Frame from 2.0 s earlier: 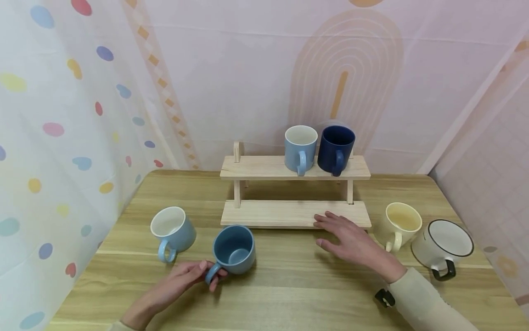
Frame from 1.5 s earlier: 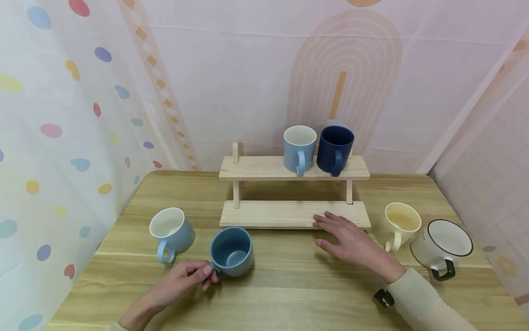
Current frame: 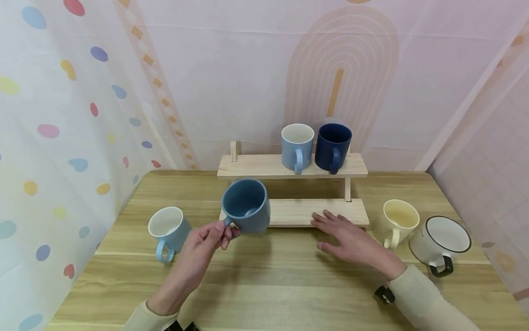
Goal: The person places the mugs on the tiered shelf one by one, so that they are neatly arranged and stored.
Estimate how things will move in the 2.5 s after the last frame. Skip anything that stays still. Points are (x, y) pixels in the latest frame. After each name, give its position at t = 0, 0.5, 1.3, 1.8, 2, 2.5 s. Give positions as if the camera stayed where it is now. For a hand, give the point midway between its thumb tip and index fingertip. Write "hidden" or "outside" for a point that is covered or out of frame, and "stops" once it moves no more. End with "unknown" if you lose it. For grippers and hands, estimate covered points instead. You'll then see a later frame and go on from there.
teal blue mug: (246, 206) (248, 178) (253, 151) (256, 145) (256, 144) hidden
left hand: (215, 230) (224, 200) (234, 167) (242, 158) (245, 157) unknown

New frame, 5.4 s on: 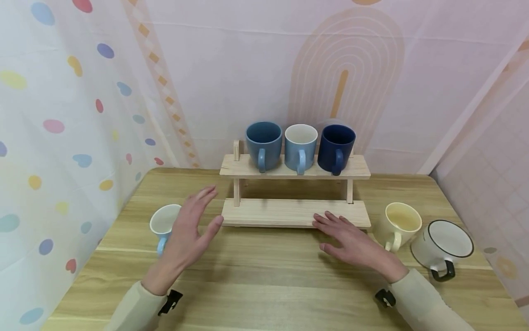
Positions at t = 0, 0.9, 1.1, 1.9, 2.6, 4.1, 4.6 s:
light blue mug with white inside: (165, 225) (165, 225) (165, 225) (165, 225) (171, 228) (171, 221) (186, 210)
left hand: (209, 202) (157, 216) (145, 219) (128, 240) (147, 246) (148, 241) (163, 231)

